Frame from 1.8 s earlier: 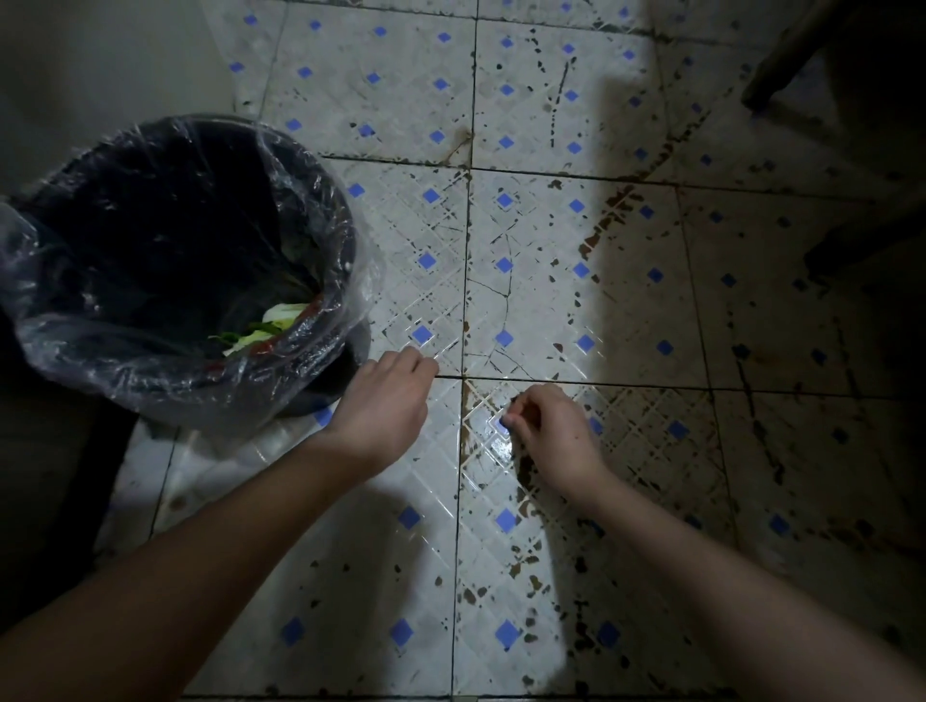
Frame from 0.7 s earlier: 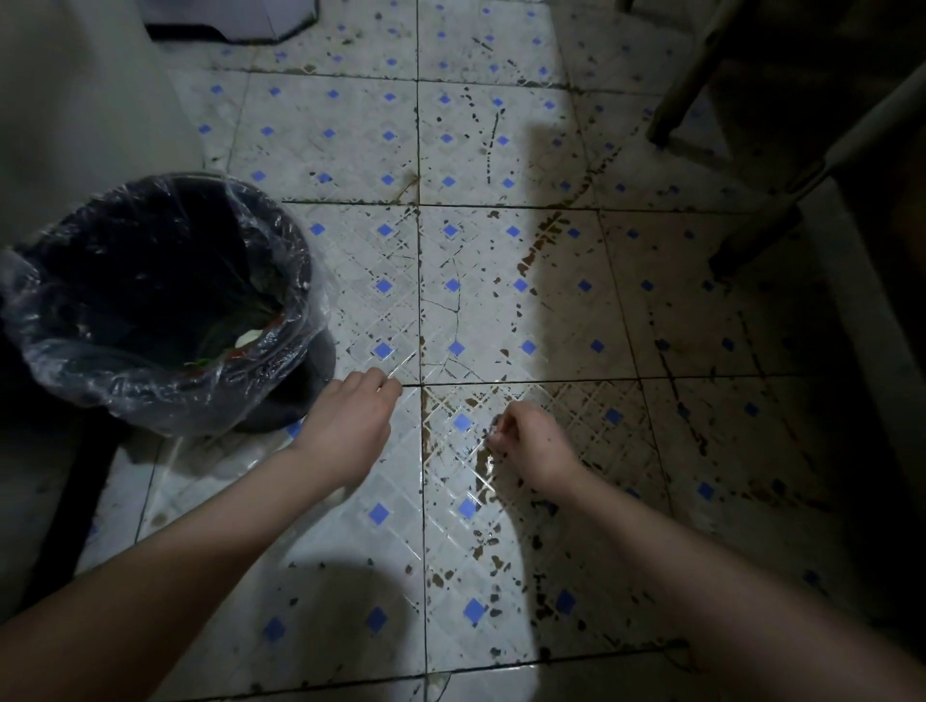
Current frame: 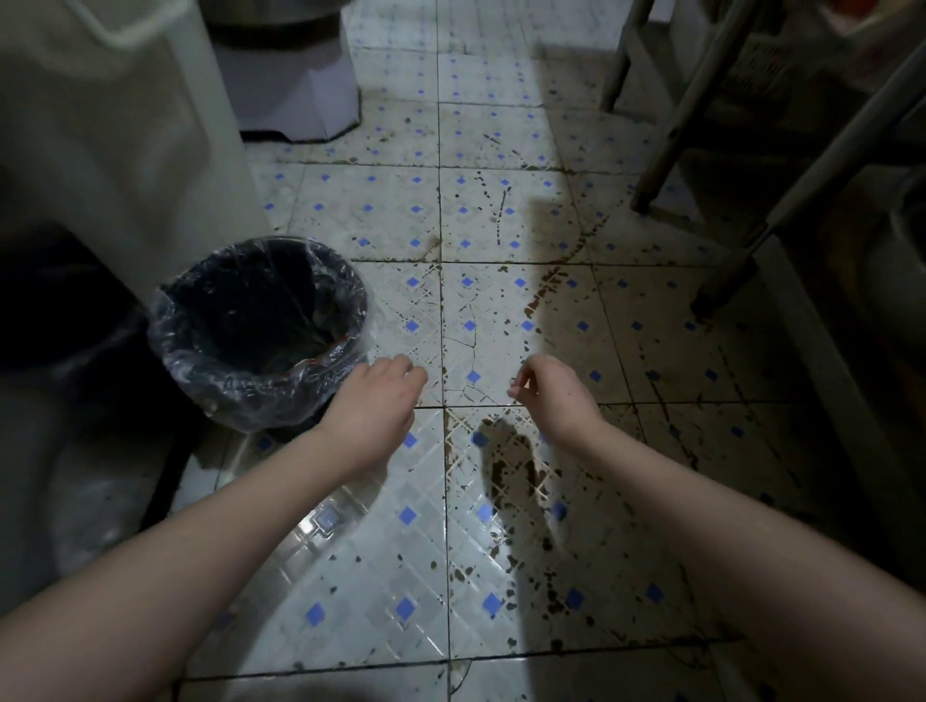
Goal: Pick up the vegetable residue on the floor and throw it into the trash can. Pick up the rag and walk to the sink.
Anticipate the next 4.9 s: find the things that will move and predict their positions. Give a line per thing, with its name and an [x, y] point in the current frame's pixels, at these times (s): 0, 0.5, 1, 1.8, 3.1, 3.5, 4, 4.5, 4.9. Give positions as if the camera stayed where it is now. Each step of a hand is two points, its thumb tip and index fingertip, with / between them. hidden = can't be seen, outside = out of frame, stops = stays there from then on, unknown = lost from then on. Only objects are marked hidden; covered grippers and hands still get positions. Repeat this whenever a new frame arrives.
small vegetable scrap: [514, 389] [446, 332] [310, 307] hidden hidden hidden hidden hidden hidden
left hand: [406, 394]/[422, 371] [335, 373]/[342, 350] [224, 403]/[230, 371] [325, 343]/[330, 315] unknown
right hand: [507, 383]/[517, 388] [441, 324]/[451, 328] [306, 300]/[315, 303] [410, 323]/[420, 324] unknown

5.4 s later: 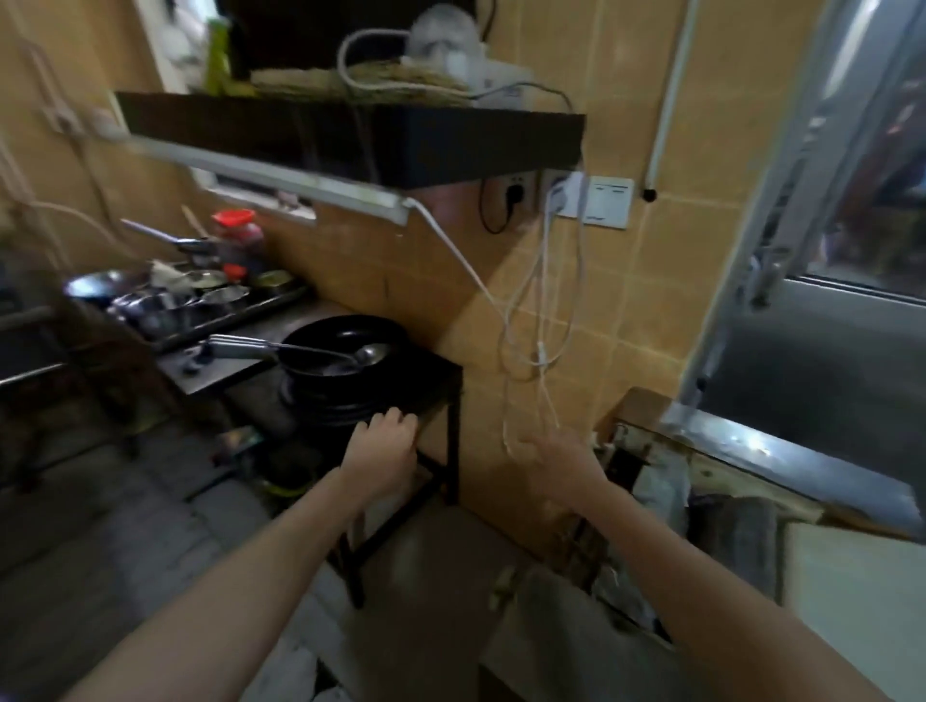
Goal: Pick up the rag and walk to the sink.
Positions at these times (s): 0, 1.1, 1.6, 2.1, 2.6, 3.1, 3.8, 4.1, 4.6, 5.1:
gray rag: [197, 358] [197, 358] [197, 358] [197, 358] [197, 358] [197, 358] [201, 346] [160, 357] [68, 344] [15, 324]
left hand: [415, 446]/[414, 420] [3, 433]/[2, 420] outside outside [2, 347]/[11, 344] [60, 341]/[73, 337] [84, 357]/[94, 355] [56, 358]/[66, 356] outside outside
right hand: [535, 460]/[526, 440] [183, 387]/[177, 373] [101, 376]/[96, 369] [81, 350]/[74, 344] [125, 336]/[123, 333] [167, 345]/[163, 349] [192, 349]/[194, 348] [157, 354]/[153, 354] [71, 340]/[64, 337] [22, 315]/[10, 312]

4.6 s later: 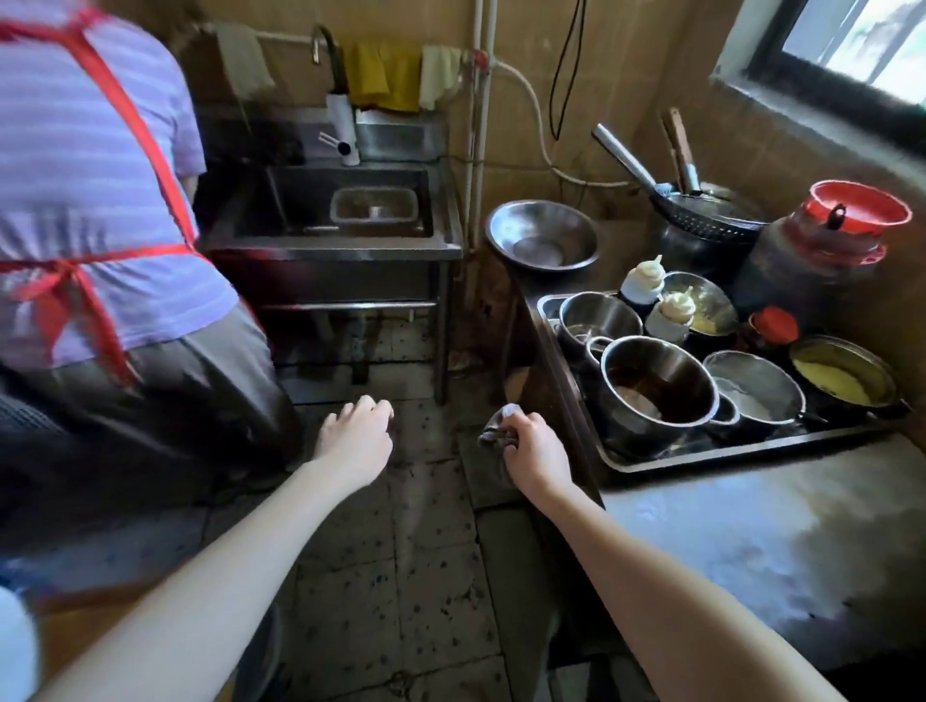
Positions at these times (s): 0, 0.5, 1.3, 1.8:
gray rag: [499, 430] [443, 349] [424, 251] [420, 232]
left hand: [382, 425]/[388, 409] [328, 367]/[336, 356] [333, 242]/[341, 238] [356, 224]/[358, 220]
right hand: [514, 446]/[502, 425] [460, 349]/[445, 332] [429, 238]/[422, 226] [426, 220]/[417, 212]

